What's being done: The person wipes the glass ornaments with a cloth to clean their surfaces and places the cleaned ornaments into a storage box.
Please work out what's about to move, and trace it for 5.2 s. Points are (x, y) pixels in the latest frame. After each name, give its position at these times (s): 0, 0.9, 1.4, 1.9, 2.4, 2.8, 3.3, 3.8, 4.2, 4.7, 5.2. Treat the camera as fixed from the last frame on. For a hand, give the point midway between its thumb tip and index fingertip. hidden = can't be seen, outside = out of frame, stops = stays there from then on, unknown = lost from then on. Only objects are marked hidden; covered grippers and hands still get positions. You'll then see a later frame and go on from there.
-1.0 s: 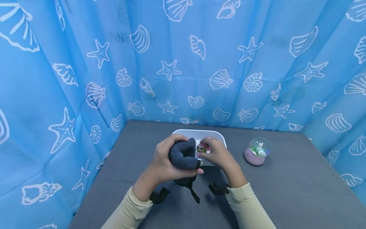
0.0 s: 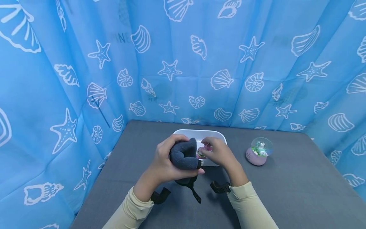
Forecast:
large snow globe with pink base: (259, 151) (259, 151) (259, 151) (259, 151) (261, 153) (260, 152) (260, 151) (257, 141) (255, 135) (238, 145) (222, 154)
right hand: (204, 147) (238, 140) (260, 140) (265, 142) (268, 148) (266, 153) (261, 155) (259, 148) (256, 141) (241, 152) (227, 160)

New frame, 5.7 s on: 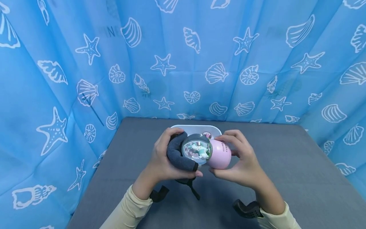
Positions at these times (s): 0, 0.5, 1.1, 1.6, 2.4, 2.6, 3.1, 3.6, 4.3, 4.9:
dark grey cleaning cloth: (178, 156) (180, 157) (182, 158) (184, 163) (181, 161) (180, 161) (178, 159) (179, 160) stops
left hand: (195, 151) (199, 152) (201, 155) (202, 161) (200, 157) stops
right hand: (217, 156) (218, 154) (222, 148) (222, 147) (224, 156) (223, 157) (221, 156) (221, 154) (220, 151) (220, 156)

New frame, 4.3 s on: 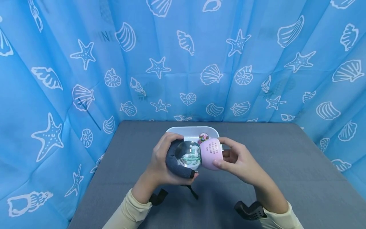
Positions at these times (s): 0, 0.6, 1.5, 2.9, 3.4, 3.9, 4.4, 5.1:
right hand: (215, 151) (216, 156) (214, 160) (213, 157) (214, 160) (214, 161) (213, 159) (214, 151)

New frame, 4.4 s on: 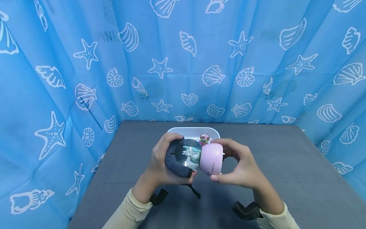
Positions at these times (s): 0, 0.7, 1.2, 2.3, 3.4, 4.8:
right hand: (214, 160) (216, 151) (215, 153) (216, 160) (215, 158) (212, 158)

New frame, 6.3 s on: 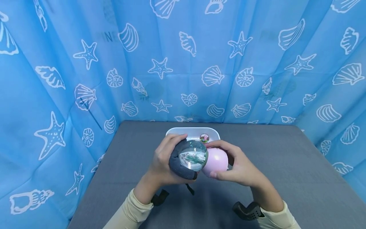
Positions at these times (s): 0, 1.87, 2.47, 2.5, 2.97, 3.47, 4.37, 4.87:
large snow globe with pink base: (203, 158) (234, 141) (221, 147) (220, 147) (211, 152) (207, 154) stops
right hand: (211, 160) (235, 139) (224, 143) (223, 143) (216, 147) (213, 151) (210, 158) (216, 154)

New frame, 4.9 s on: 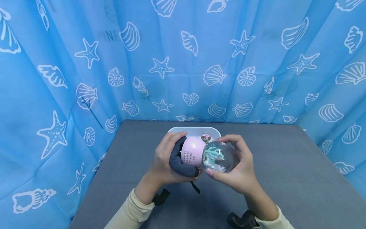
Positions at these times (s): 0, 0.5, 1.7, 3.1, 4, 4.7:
right hand: (218, 154) (219, 149) (214, 154) (220, 144) (216, 150) (217, 151)

